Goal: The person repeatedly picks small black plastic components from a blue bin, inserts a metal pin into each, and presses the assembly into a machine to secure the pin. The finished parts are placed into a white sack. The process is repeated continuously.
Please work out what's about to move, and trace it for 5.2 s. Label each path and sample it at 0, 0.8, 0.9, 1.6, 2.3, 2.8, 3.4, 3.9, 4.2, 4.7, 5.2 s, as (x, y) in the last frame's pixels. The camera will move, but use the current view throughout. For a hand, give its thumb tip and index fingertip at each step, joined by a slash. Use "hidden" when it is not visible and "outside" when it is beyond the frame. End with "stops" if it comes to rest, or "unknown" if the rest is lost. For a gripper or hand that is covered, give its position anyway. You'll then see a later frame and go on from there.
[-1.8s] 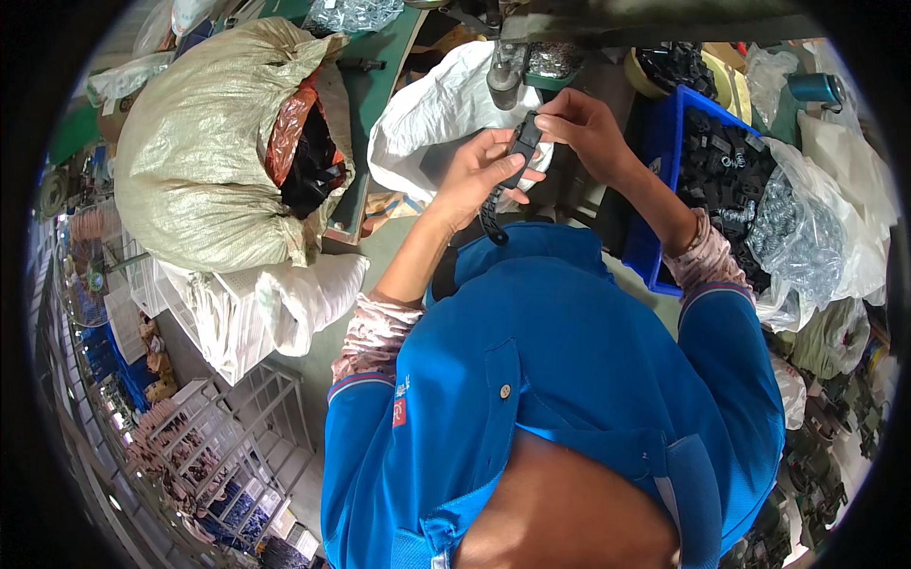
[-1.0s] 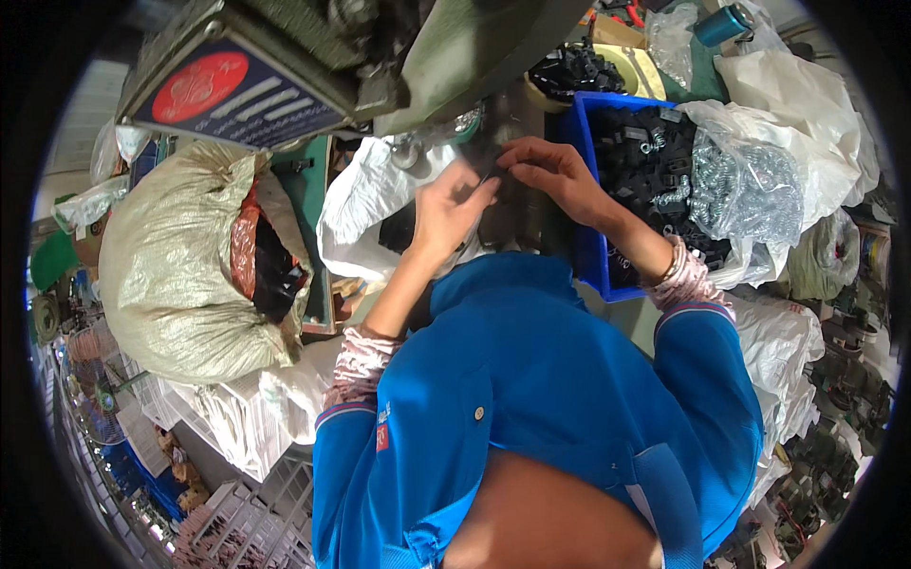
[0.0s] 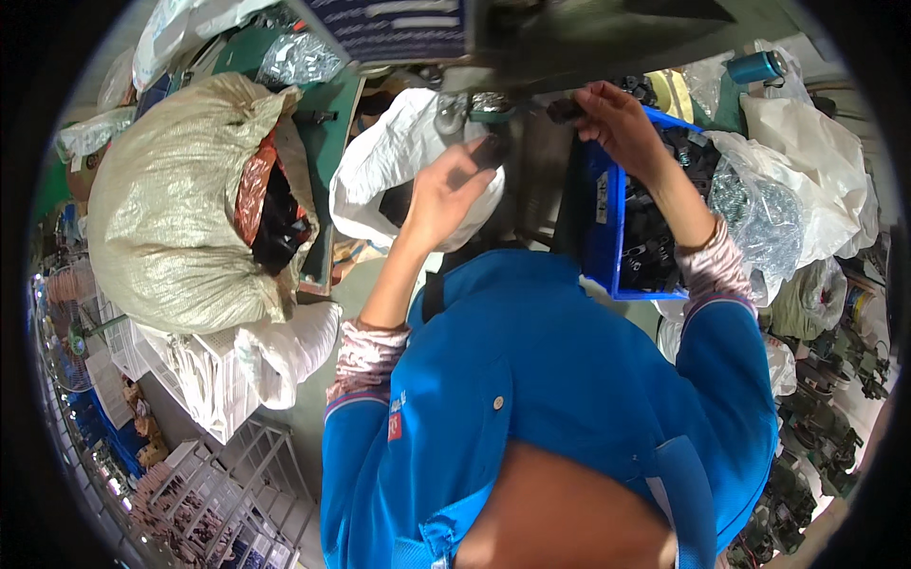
black strap with clip: (484, 154) (437, 142) (436, 141) (426, 120) (438, 113) (438, 112) (432, 107) (405, 203) (413, 215) (439, 223) (439, 229)
black plastic buckle: (564, 110) (487, 134) (486, 133) (461, 119) (486, 111) (488, 109) (476, 104) (424, 177) (425, 190) (456, 190) (450, 203)
left hand: (487, 177)/(470, 180) (427, 165)/(436, 132) (426, 165)/(437, 129) (412, 133)/(406, 120) (416, 132)/(413, 112) (413, 129)/(410, 110) (408, 131)/(408, 108) (407, 219)/(396, 214) (407, 236)/(401, 238) (443, 234)/(433, 240) (435, 241)/(434, 243)
right hand: (585, 92)/(575, 91) (481, 146)/(476, 124) (479, 147)/(473, 124) (471, 124)/(470, 106) (477, 125)/(487, 108) (479, 121)/(481, 107) (473, 113)/(474, 103) (423, 150)/(442, 176) (418, 167)/(463, 189) (439, 198)/(468, 192) (428, 177)/(464, 201)

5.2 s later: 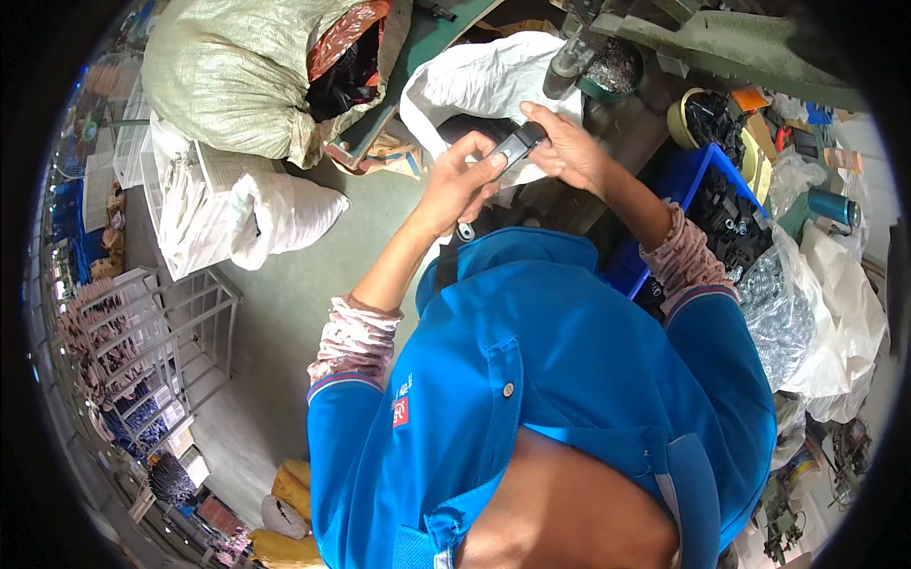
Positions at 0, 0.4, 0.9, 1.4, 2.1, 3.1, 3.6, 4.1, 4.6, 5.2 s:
black strap with clip: (508, 151) (510, 152) (515, 163) (505, 156) (498, 163) (522, 165) (507, 145) (504, 152) (509, 150) (512, 139)
black plastic buckle: (531, 134) (537, 137) (546, 141) (529, 133) (529, 139) (551, 143) (536, 124) (531, 128) (535, 122) (537, 110)
left hand: (500, 158)/(496, 160) (506, 163)/(494, 166) (502, 165)/(501, 174) (490, 160)/(490, 167) (492, 179)/(475, 183) (513, 170)/(507, 167) (507, 166)/(488, 160) (481, 148)/(494, 152) (483, 142)/(484, 180) (487, 138)/(494, 161)
right hand: (523, 102)/(544, 140) (517, 128)/(548, 141) (548, 101)/(571, 153) (536, 96)/(555, 156) (523, 144)/(525, 148) (545, 104)/(546, 150) (527, 133)/(527, 127) (542, 115)/(530, 121) (534, 99)/(548, 127) (568, 104)/(570, 131)

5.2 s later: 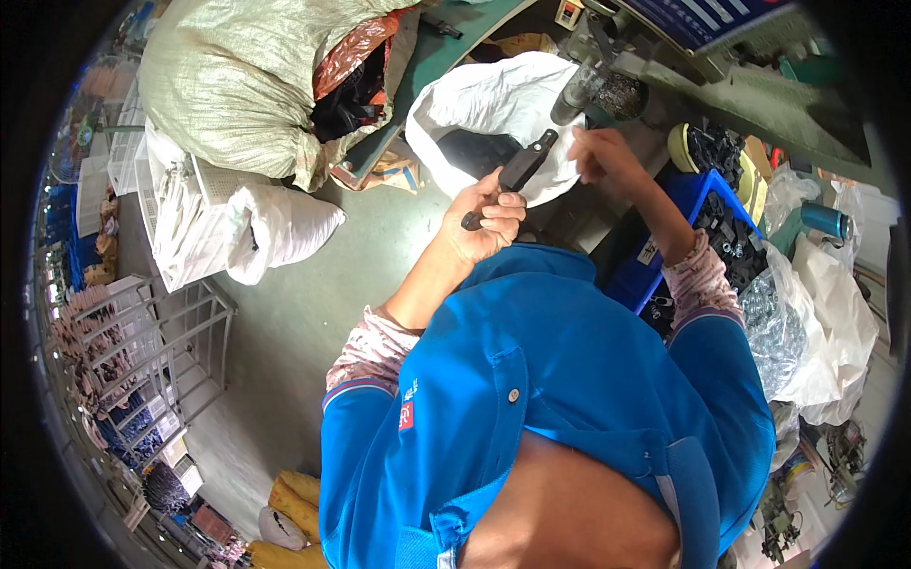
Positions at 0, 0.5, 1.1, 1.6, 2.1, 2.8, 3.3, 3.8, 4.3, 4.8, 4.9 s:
black strap with clip: (521, 168) (481, 146) hidden hidden hidden hidden hidden hidden hidden hidden hidden
black strap with clip: hidden hidden (339, 91) (445, 110) (566, 156) (711, 232) (679, 236) (594, 162) (457, 145) (461, 137) (466, 133)
black tab with metal ring: hidden hidden hidden hidden hidden hidden (710, 248) (630, 187) (543, 145) (553, 152) (557, 155)
left hand: (495, 165)/(504, 191) (417, 122)/(416, 109) (334, 93)/(332, 82) (455, 157)/(457, 122) (604, 196)/(586, 190) (716, 269)/(720, 254) (690, 253)/(706, 233) (635, 200)/(631, 179) (525, 143)/(524, 123) (525, 145)/(528, 142) (529, 147)/(531, 145)
right hand: (575, 131)/(576, 157) (609, 102)/(619, 99) (633, 98)/(636, 91) (581, 77)/(576, 78) (639, 182)/(642, 173) (704, 316)/(712, 311) (721, 255)/(723, 245) (650, 200)/(641, 180) (555, 160)/(550, 139) (566, 161)/(558, 138) (571, 161)/(562, 138)

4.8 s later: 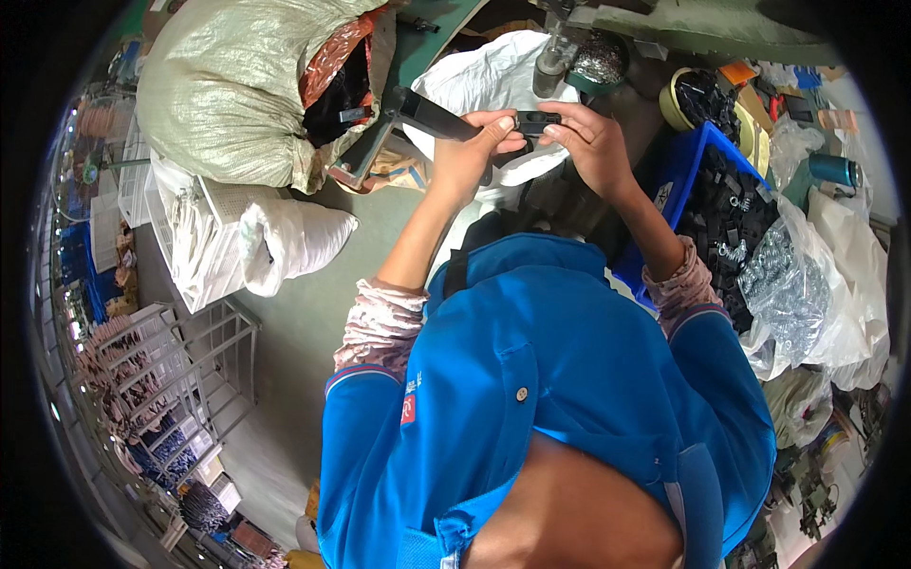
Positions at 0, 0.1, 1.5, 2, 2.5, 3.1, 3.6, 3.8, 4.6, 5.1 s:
black strap with clip: (444, 121) (448, 117) (540, 173) (566, 158) (567, 149) (563, 117) (535, 101) (529, 93) (548, 51) (541, 53)
black tab with metal ring: (537, 122) (541, 125) (575, 130) (582, 138) hidden hidden hidden hidden hidden hidden
black plastic buckle: hidden hidden hidden hidden hidden (716, 111) (595, 104) (583, 96) (590, 66) (580, 64)
left hand: (507, 119)/(511, 117) (511, 121)/(515, 120) (555, 181)/(554, 154) (577, 171)/(567, 154) (576, 161)/(562, 157) (561, 139)/(542, 134) (530, 119)/(506, 110) (521, 108)/(509, 97) (537, 65)/(529, 43) (522, 66)/(521, 49)
right hand: (550, 129)/(540, 109) (555, 129)/(544, 108) (593, 114)/(586, 111) (595, 143)/(591, 141) (710, 122)/(707, 113) (724, 110)/(720, 104) (588, 110)/(585, 91) (573, 102)/(569, 81) (586, 76)/(585, 64) (596, 74)/(595, 61)

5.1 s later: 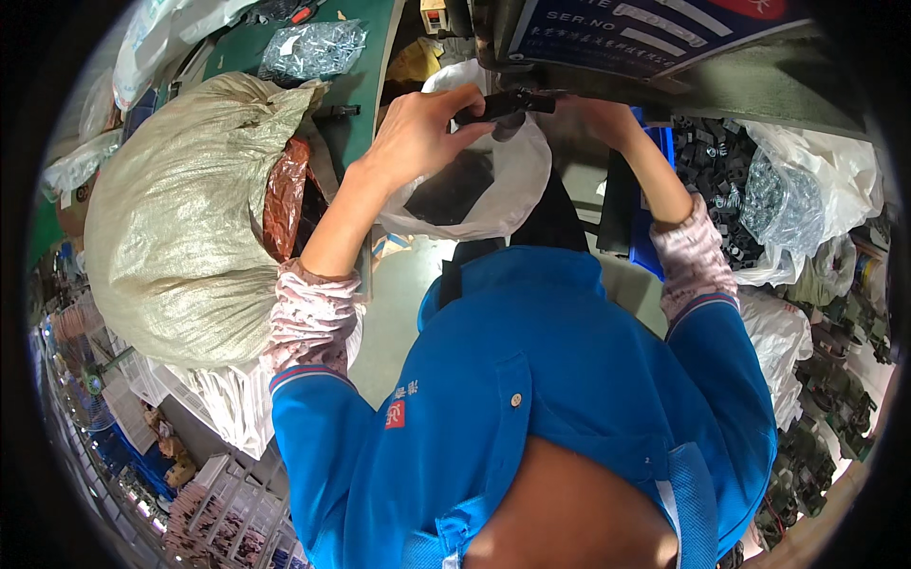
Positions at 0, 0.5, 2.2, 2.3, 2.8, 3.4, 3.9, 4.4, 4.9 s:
black strap with clip: hidden hidden (602, 195) (650, 192) (692, 192) (691, 195) (672, 169) (640, 181) (599, 196)
black tab with metal ring: hidden hidden hidden hidden hidden (707, 209) (697, 201) (683, 193) (636, 188)
left hand: (483, 130)/(472, 110) (497, 137)/(484, 120) (612, 223)/(606, 163) (667, 224)/(670, 203) (693, 204)/(699, 178) (691, 202)/(697, 179) (688, 198)/(689, 183) (660, 199)/(668, 175) (627, 202)/(628, 167)
right hand: (545, 93)/(537, 77) (543, 88)/(542, 76) (672, 234)/(673, 224) (706, 252)/(710, 245) (715, 242)/(718, 236) (712, 216)/(712, 209) (712, 218)/(708, 208) (708, 209)/(704, 192) (653, 199)/(645, 170)

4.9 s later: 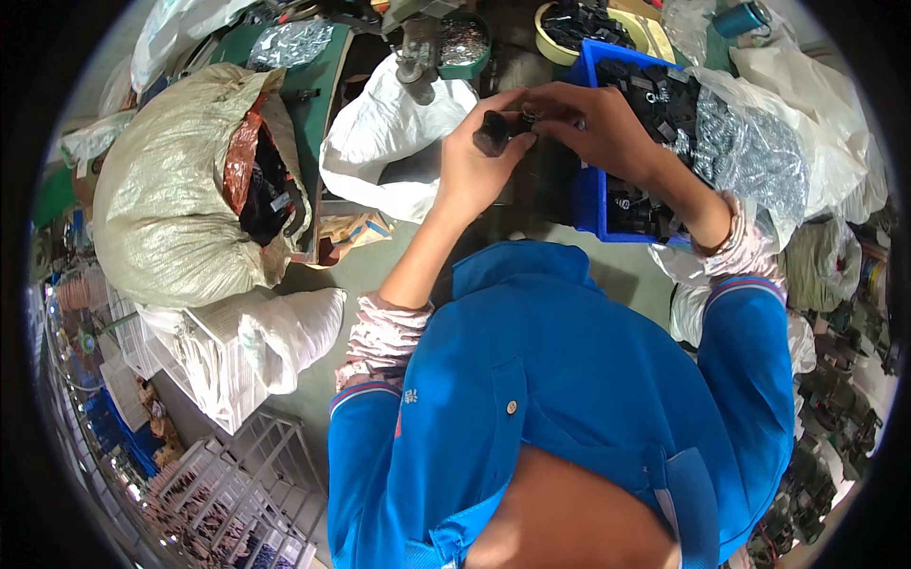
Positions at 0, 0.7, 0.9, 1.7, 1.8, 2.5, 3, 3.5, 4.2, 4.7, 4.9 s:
black strap with clip: (492, 132) (438, 136) (438, 138) (494, 201) (498, 199) (520, 176) (526, 151) (496, 153) (450, 115) (427, 107) (420, 106)
black tab with metal ring: (528, 118) (500, 135) (500, 136) (526, 135) (525, 141) (535, 147) (543, 138) hidden hidden hidden hidden
black plastic buckle: hidden hidden hidden hidden hidden hidden hidden hidden (583, 17) (485, 83) (470, 87)
left hand: (526, 137)/(520, 100) (476, 136)/(473, 134) (477, 139)/(474, 138) (511, 185)/(517, 166) (518, 187)/(521, 168) (531, 176)/(529, 160) (544, 164)/(518, 137) (515, 156)/(489, 166) (458, 139)/(438, 150) (432, 129)/(411, 134) (420, 128)/(398, 131)
right hand: (546, 125)/(530, 96) (519, 141)/(511, 125) (517, 139)/(511, 125) (546, 116)/(530, 109) (542, 124)/(528, 117) (550, 142)/(548, 134) (558, 141)/(553, 136) (596, 53)/(591, 50) (600, 15)/(581, 4) (484, 95)/(472, 73) (467, 98)/(456, 78)

